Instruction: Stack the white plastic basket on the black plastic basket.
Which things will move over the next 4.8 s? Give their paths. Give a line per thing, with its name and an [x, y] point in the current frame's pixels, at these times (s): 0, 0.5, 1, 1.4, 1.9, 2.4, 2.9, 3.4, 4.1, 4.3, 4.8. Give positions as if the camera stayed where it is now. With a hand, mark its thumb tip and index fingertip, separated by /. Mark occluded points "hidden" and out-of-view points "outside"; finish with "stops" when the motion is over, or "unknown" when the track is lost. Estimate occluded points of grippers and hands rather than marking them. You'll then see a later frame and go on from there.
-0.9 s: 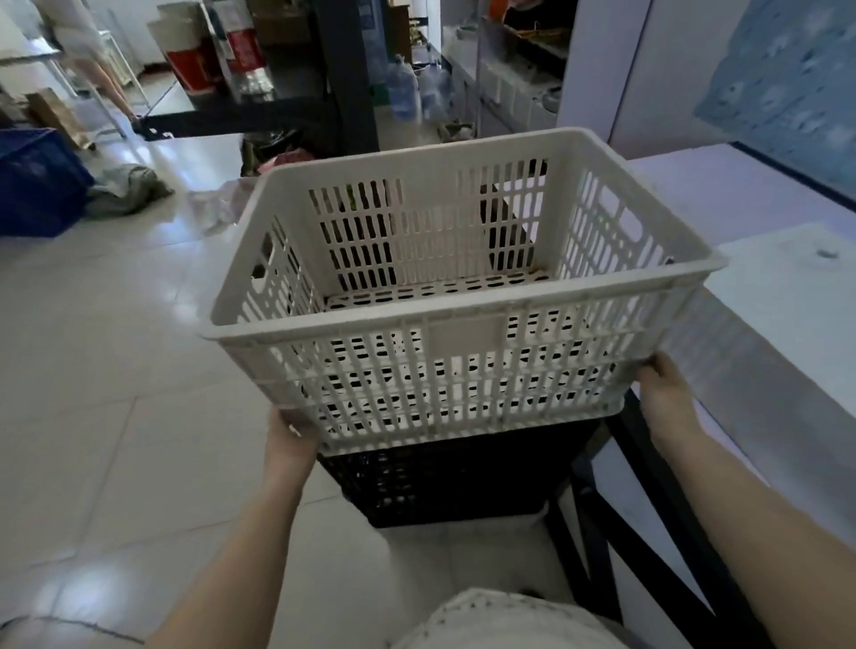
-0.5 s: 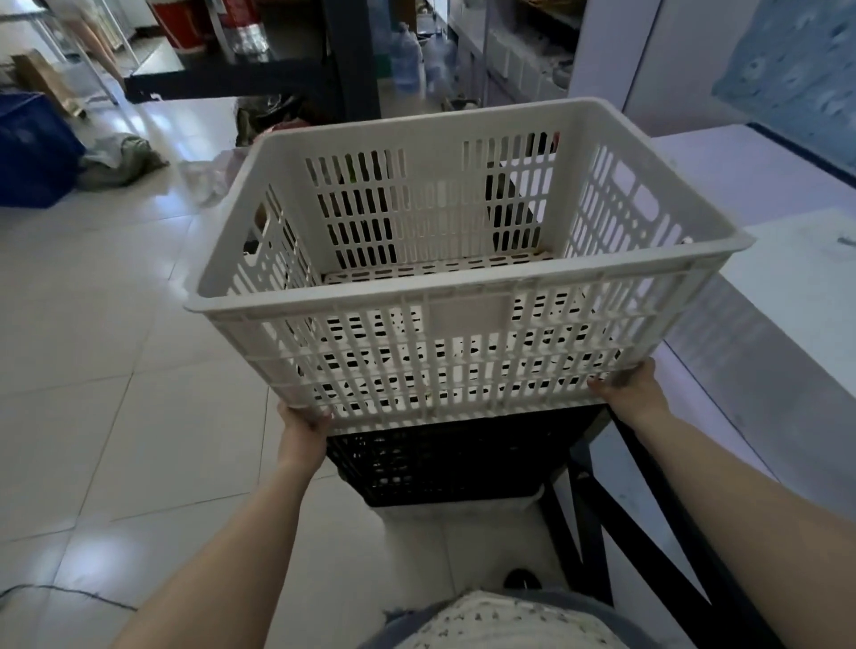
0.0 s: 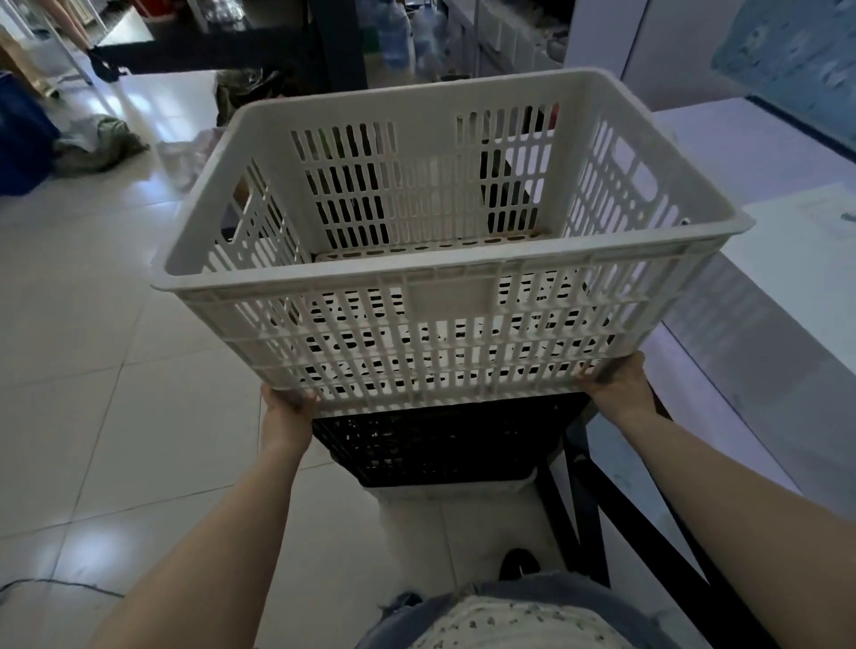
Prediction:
white plastic basket: [448, 254] [434, 260] [440, 257] [442, 267] [443, 282] [433, 319] [417, 363] [456, 369] [463, 392] [485, 406] [511, 401]
black plastic basket: [448, 442] [439, 435] [465, 440] [468, 450] [441, 484] [382, 528] [399, 624] [543, 605] [555, 627] outside outside
shallow white plastic basket: [451, 490] [455, 483] [480, 486] [487, 497] [467, 534] [394, 577] outside [568, 643] outside outside outside
left hand: [312, 392]/[276, 387] [380, 443]/[346, 419] [402, 409]/[390, 406] [400, 402]/[394, 404] [362, 428]/[368, 433] [324, 460]/[327, 444] [389, 592]/[366, 530] [444, 598]/[438, 567] [403, 616]/[412, 599] [368, 615]/[391, 625] [382, 595]/[390, 615]
right hand: [570, 373]/[613, 356] [557, 439]/[598, 415] [555, 415]/[586, 374] [545, 426]/[574, 389] [524, 487]/[569, 454] [457, 571]/[507, 548] [623, 542]/[654, 512] [600, 433]/[618, 379] [618, 491]/[631, 468] [639, 540]/[647, 512] [657, 586]/[677, 562]

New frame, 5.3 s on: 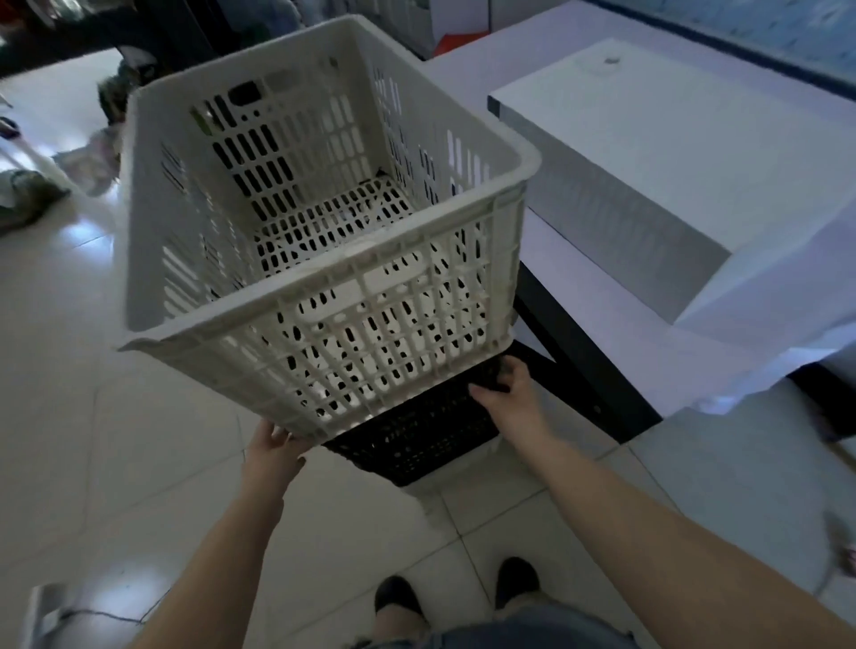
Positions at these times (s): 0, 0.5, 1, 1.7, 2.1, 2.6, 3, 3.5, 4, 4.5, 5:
white plastic basket: [334, 234] [326, 236] [345, 224] [365, 202] [381, 199] [353, 182] [272, 206] [259, 209] [244, 146] [246, 158] [210, 157]
black plastic basket: [417, 431] [417, 427] [436, 404] [437, 379] [438, 389] [422, 339] stops
shallow white plastic basket: [452, 471] [438, 477] [441, 465] [448, 448] [466, 442] [421, 420] [385, 403] [342, 382] stops
left hand: [310, 439]/[297, 408] [325, 427]/[312, 420] [354, 403]/[338, 412] [362, 376]/[348, 386] [359, 369]/[344, 360] [283, 285]/[258, 236] [189, 301]/[184, 240] [81, 275]/[103, 245] [127, 156]/[141, 131] [207, 142]/[211, 93] [192, 173]/[216, 134]
right hand: [468, 386]/[500, 357] [446, 357]/[496, 342] [462, 340]/[498, 318] [476, 315]/[514, 298] [470, 311]/[507, 300] [215, 241]/[219, 163] [129, 204]/[191, 203] [153, 173]/[162, 136] [179, 127]/[187, 92] [192, 119]/[205, 99] [182, 162]/[183, 131]

